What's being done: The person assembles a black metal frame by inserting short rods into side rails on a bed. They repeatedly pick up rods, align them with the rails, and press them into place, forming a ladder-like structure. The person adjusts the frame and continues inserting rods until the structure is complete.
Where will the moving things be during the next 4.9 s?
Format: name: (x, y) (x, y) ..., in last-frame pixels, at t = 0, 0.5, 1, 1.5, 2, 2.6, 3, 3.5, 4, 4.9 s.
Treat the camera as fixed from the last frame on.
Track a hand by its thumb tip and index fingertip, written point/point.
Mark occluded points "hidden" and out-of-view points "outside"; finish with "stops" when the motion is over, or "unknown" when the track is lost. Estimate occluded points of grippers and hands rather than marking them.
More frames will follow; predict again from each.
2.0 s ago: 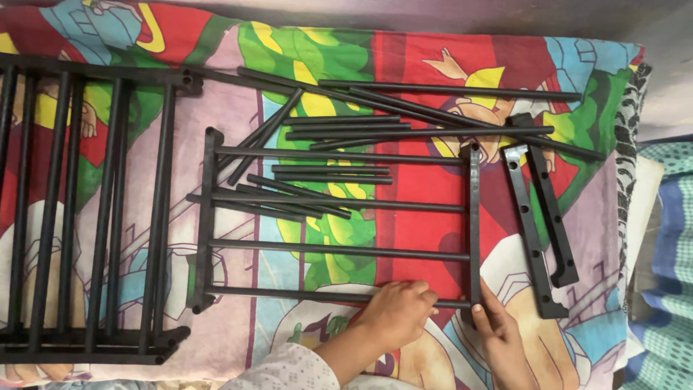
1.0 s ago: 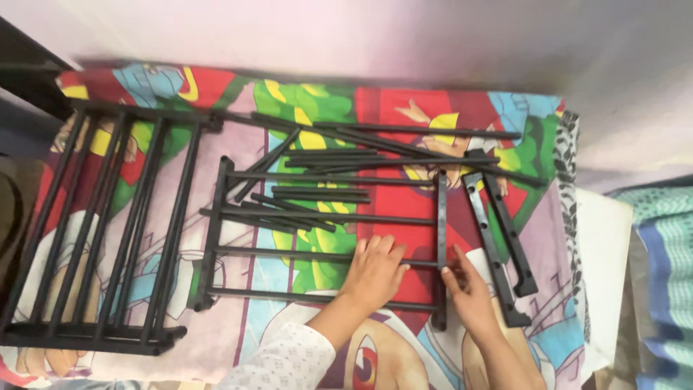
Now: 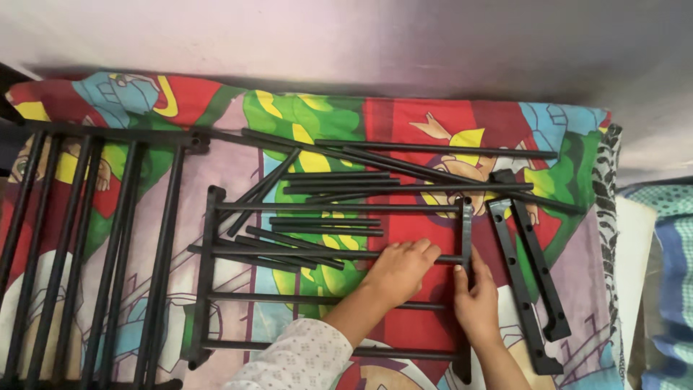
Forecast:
black ladder-like shelf frame: (336, 278) (338, 281) (338, 282) (341, 283) (342, 287) (338, 290) stops
left hand: (415, 273)/(429, 259) (417, 270)/(437, 256) (419, 271)/(436, 258) (432, 228)/(435, 212) (426, 230)/(437, 216) (421, 232)/(431, 218) (418, 233)/(430, 218) (422, 228)/(429, 220) (435, 223)/(435, 224) (435, 229)/(436, 223)
right hand: (458, 267)/(472, 245) (459, 270)/(468, 247) (457, 269)/(468, 246) (465, 239)/(483, 217) (464, 236)/(475, 212) (459, 239)/(470, 213) stops

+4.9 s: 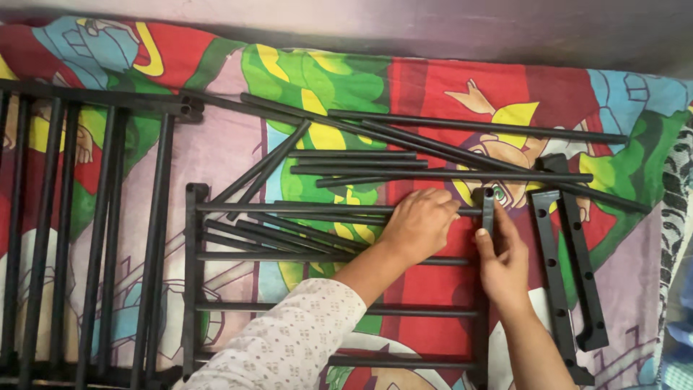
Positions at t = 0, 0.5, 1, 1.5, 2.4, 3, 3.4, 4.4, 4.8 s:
black ladder-like shelf frame: (339, 283) (338, 287) (340, 283) (322, 296) (327, 322) (315, 322) (335, 314) (325, 272) (322, 273)
left hand: (453, 219)/(455, 212) (449, 218)/(456, 210) (315, 208)/(304, 178) (434, 210)/(435, 191) (468, 243)/(472, 224) (466, 255)/(468, 242) (397, 225)/(395, 191) (184, 229)/(173, 201) (156, 217)/(147, 197)
right hand: (478, 231)/(492, 202) (483, 229)/(496, 198) (478, 227)/(487, 196) (490, 218)/(497, 180) (548, 233)/(534, 182) (541, 226)/(515, 189) (525, 219)/(518, 184) (258, 210)/(255, 195) (266, 210)/(256, 195)

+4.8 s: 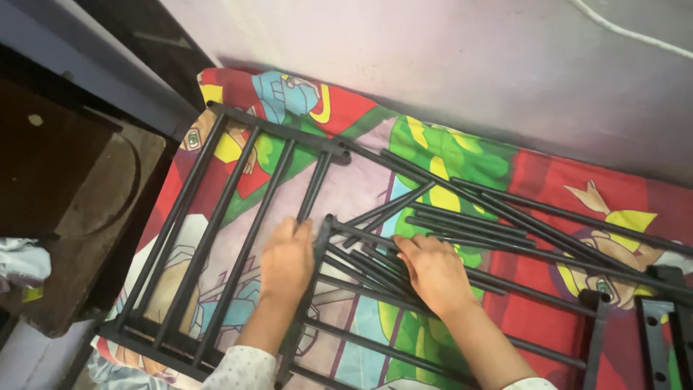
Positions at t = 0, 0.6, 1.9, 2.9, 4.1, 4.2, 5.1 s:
black ladder-like shelf frame: (444, 327) (469, 346) outside (460, 355) (456, 358) (457, 359) (465, 366)
left hand: (310, 237)/(308, 220) (337, 234)/(341, 209) (353, 232)/(358, 200) (402, 252)/(389, 207) (615, 331)/(622, 312) (617, 336)/(625, 323) (615, 340)/(623, 321)
right hand: (402, 255)/(396, 240) (428, 264)/(420, 239) (446, 289)/(444, 265) (652, 368)/(660, 339) (688, 364)/(683, 326) (689, 364)/(683, 325) (677, 342)/outside

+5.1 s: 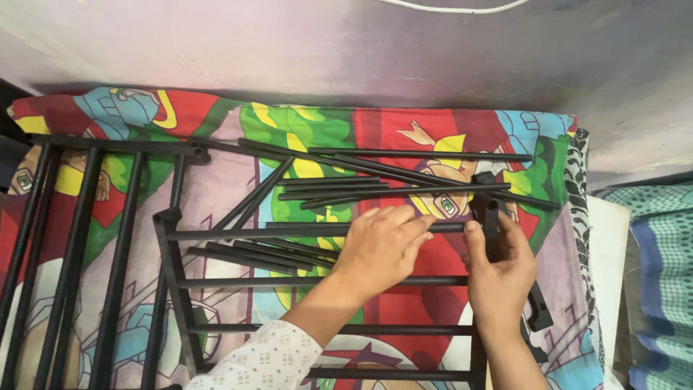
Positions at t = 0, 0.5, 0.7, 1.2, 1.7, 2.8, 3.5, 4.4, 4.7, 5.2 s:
black ladder-like shelf frame: (334, 304) (332, 306) (330, 308) (327, 308) (329, 307) (342, 293) (346, 284) (355, 281) (375, 278) (382, 276)
left hand: (428, 238)/(431, 222) (422, 234)/(423, 218) (421, 237)/(425, 220) (421, 238)/(426, 217) (421, 237)/(425, 217) (171, 237)/(160, 227) (192, 226)/(194, 203) (190, 216)/(201, 202) (197, 208)/(217, 229) (199, 206)/(218, 228)
right hand: (470, 224)/(488, 208) (466, 226)/(497, 181) (502, 220)/(499, 184) (473, 230)/(498, 184) (464, 228)/(494, 183) (462, 212)/(477, 182) (500, 208)/(502, 187) (534, 207)/(532, 171) (571, 225)/(561, 178) (595, 214)/(585, 172)

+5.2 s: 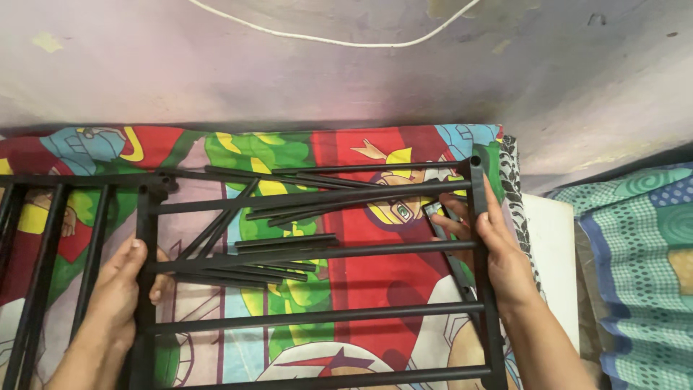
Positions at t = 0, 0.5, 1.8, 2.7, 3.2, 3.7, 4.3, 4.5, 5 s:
black ladder-like shelf frame: (314, 287) (322, 282) (297, 294) (293, 302) (305, 303) (335, 318) (105, 271) (54, 280) (26, 276)
left hand: (139, 239)/(161, 259) (138, 231)/(162, 226) (442, 252)/(427, 243) (127, 256)/(155, 265) (85, 220)/(152, 247) (63, 200)/(125, 242) outside outside outside
right hand: (485, 211)/(481, 176) (498, 212)/(493, 182) (489, 227)/(456, 231) (461, 215)/(438, 230) (498, 202)/(465, 218) (541, 178)/(489, 194) (333, 198)/(331, 165) (242, 170)/(244, 145) (145, 143)/(135, 127)

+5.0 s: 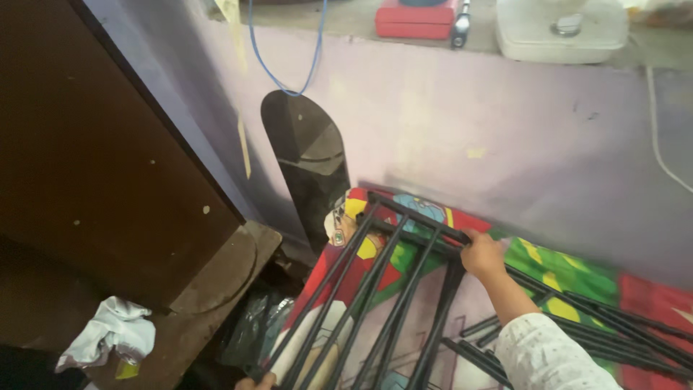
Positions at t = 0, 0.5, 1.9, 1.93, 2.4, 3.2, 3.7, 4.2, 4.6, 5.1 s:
black ladder-like shelf frame: (366, 309) (396, 311) (402, 328) stops
black side rail with holes: outside outside outside outside (542, 376) outside outside (570, 379) (566, 372) (580, 387)
long black rod: (639, 338) (639, 338) (639, 338) (639, 338) (639, 338) (639, 338) (639, 338) (639, 338) outside outside
left hand: (264, 350)/(259, 368) (359, 336)/(338, 338) outside outside (530, 357)/(534, 370) (566, 362)/(578, 379) (585, 373)/(581, 373) (530, 336)/(536, 347) (525, 332)/(532, 344) (544, 338)/(549, 348)
right hand: (470, 246)/(464, 230) (532, 322)/(532, 300) outside outside outside outside outside outside outside outside

